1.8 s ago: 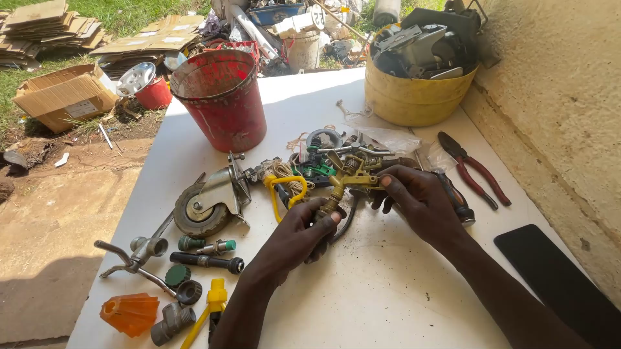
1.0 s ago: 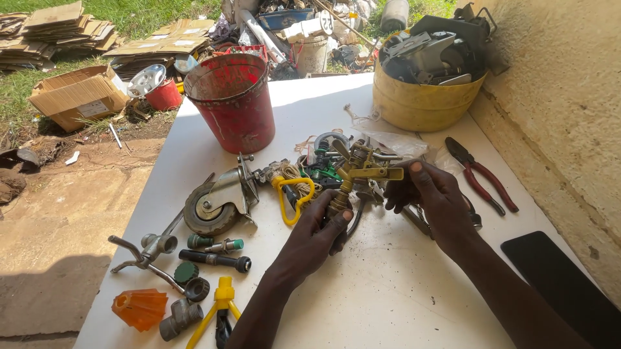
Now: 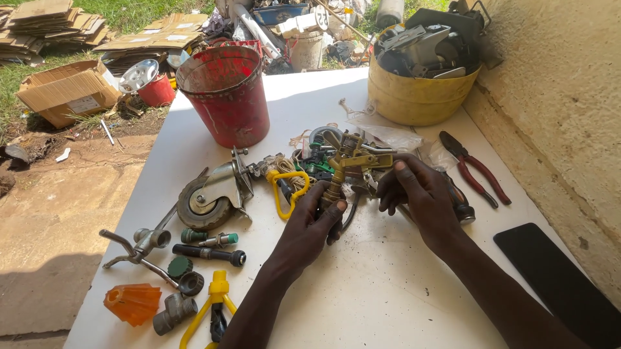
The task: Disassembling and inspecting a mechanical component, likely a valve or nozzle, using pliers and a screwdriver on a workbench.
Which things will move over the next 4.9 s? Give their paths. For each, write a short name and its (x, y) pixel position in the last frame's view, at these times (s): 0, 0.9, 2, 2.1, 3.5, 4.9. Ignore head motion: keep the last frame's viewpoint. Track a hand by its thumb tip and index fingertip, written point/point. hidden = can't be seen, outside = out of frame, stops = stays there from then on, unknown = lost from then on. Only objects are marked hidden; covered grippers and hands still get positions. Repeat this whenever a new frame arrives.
brass impact sprinkler head: (341, 171) (341, 172) (341, 173) (341, 173) (340, 173) (347, 184)
right hand: (400, 164)/(378, 157) (393, 170)/(381, 153) (397, 168)/(386, 151) (407, 167)/(397, 151) (405, 160)/(385, 150) (376, 182)/(376, 180)

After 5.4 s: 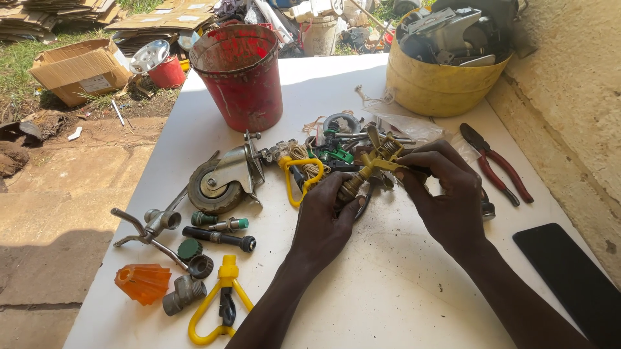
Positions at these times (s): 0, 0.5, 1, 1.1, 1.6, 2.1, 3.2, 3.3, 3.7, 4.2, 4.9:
brass impact sprinkler head: (365, 173) (364, 166) (361, 163) (362, 164) (359, 164) (366, 168) (357, 173) (360, 173) (349, 169) (315, 172) (327, 176)
yellow and black screwdriver: hidden hidden hidden hidden hidden hidden (452, 182) (452, 182) (452, 182) (448, 214) (441, 259)
left hand: (361, 195)/(359, 176) (369, 196)/(369, 183) (363, 192)/(360, 178) (365, 190)/(361, 176) (362, 188)/(359, 175) (358, 190)/(354, 173) (364, 185)/(361, 174) (365, 185)/(362, 175) (352, 179)/(356, 192) (310, 165)/(322, 176) (319, 171)/(327, 193)
right hand: (399, 167)/(398, 161) (408, 159)/(404, 149) (416, 162)/(402, 150) (417, 160)/(402, 150) (415, 162)/(400, 151) (397, 174)/(388, 156) (381, 184)/(373, 185) (380, 185)/(370, 184) (375, 188)/(371, 181) (447, 194)/(450, 180) (435, 270)/(421, 257)

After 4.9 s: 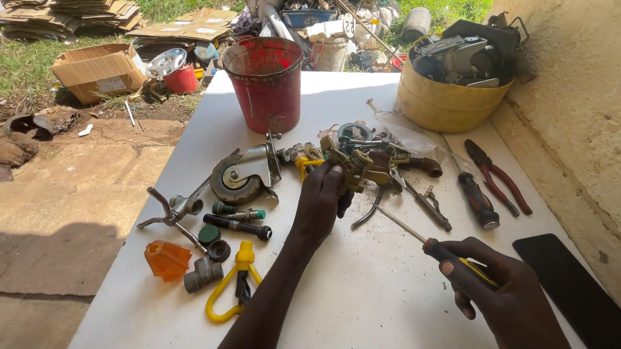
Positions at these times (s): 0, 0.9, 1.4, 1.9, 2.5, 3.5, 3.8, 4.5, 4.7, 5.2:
brass impact sprinkler head: (347, 173) (342, 183) (348, 185) (351, 188) (353, 189) (352, 188) (311, 170) (324, 174) (327, 176) (325, 180)
yellow and black screwdriver: (448, 256) (407, 272) (411, 273) (410, 274) (410, 275) (416, 272) (419, 263) (424, 189) (429, 194) (429, 194)
red-handled pliers: (490, 172) (490, 172) (490, 172) (490, 172) (490, 172) (490, 172) (490, 172) (490, 172) (490, 172) (503, 158)
left hand: (340, 168)/(346, 188) (327, 159)/(345, 199) (336, 164)/(344, 199) (341, 171)/(342, 203) (342, 171)/(341, 205) (340, 169)/(346, 208) (292, 151)/(318, 174) (305, 148)/(335, 164) (317, 157)/(334, 165) (314, 158)/(334, 169)
right hand: (443, 265)/(429, 253) (407, 277)/(383, 265) (412, 278)/(389, 267) (405, 273)/(385, 264) (405, 274)/(388, 274) (401, 276)/(384, 251) (407, 269)/(394, 246) (425, 178)/(424, 167) (482, 171)/(499, 161) (500, 158)/(509, 164)

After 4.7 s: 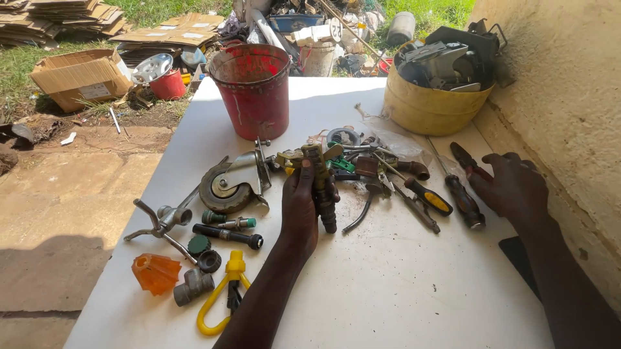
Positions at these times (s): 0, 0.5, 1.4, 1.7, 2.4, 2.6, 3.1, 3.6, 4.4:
brass impact sprinkler head: (319, 179) (317, 183) (305, 171) (301, 171) (303, 173) (306, 173) (315, 180) (343, 194) (324, 179)
red-handled pliers: (473, 169) (488, 158) (314, 223) (311, 225) (307, 228) (311, 229) (313, 234) (353, 242) (362, 245)
left hand: (309, 161)/(325, 168) (306, 162)/(326, 172) (289, 162)/(321, 164) (287, 162)/(326, 179) (285, 167)/(326, 180) (286, 166)/(319, 171) (294, 170)/(326, 180) (334, 168)/(357, 194) (325, 161)/(328, 188)
right hand: (470, 171)/(485, 160) (486, 157)/(495, 164) (323, 245)/(302, 247) (319, 243)/(287, 260) (320, 236)/(298, 246) (322, 236)/(276, 253) (303, 254)/(293, 277) (360, 271)/(357, 298) (355, 269)/(324, 263)

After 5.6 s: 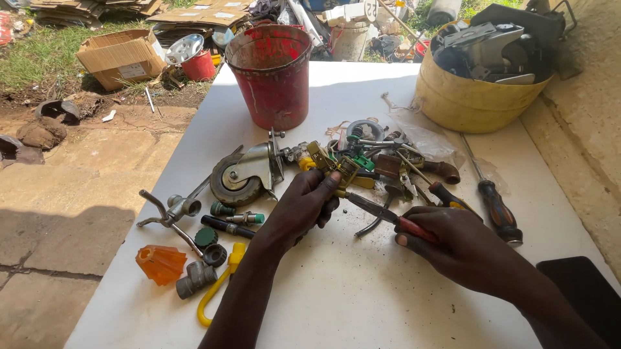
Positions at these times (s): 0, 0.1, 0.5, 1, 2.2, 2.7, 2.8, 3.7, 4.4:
brass impact sprinkler head: (335, 176) (338, 179) (340, 184) (328, 182) (363, 190) (369, 194) stops
red-handled pliers: (394, 218) (396, 221) (398, 217) (524, 165) (519, 181) stops
left hand: (339, 175)/(339, 191) (343, 178)/(339, 198) (344, 177)/(337, 203) (335, 175)/(337, 192) (364, 188)/(371, 198) (369, 192)/(380, 197) stops
right hand: (395, 240)/(416, 252) (394, 241)/(418, 254) (401, 233)/(407, 230) (515, 176)/(531, 196) (381, 201)/(377, 196) (385, 203)/(382, 194) (386, 198)/(383, 205) (387, 199)/(382, 204) (385, 202)/(376, 192)

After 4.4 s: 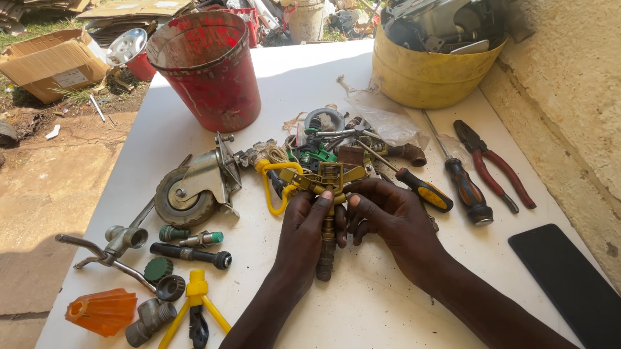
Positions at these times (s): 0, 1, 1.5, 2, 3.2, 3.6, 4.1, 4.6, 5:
brass impact sprinkler head: (330, 195) (327, 195) (318, 203) (317, 202) (309, 196) (309, 200) (306, 193) (313, 196) (324, 193)
piece of white string: (351, 88) (351, 88) (351, 88) (351, 88) (351, 88) (362, 199) (316, 122) hidden hidden
left hand: (330, 189)/(344, 198) (326, 187)/(338, 196) (312, 196)/(332, 209) (311, 196)/(333, 206) (304, 191)/(324, 192) (301, 193)/(321, 198) (298, 193)/(314, 200) (307, 193)/(318, 202) (318, 189)/(332, 182)
right hand: (349, 200)/(340, 189) (347, 206)/(340, 193) (347, 211)/(340, 196) (350, 209)/(342, 198) (358, 208)/(349, 200) (373, 196)/(372, 203) (323, 101)/(324, 106) (374, 87)/(361, 101) (356, 181)/(351, 191)

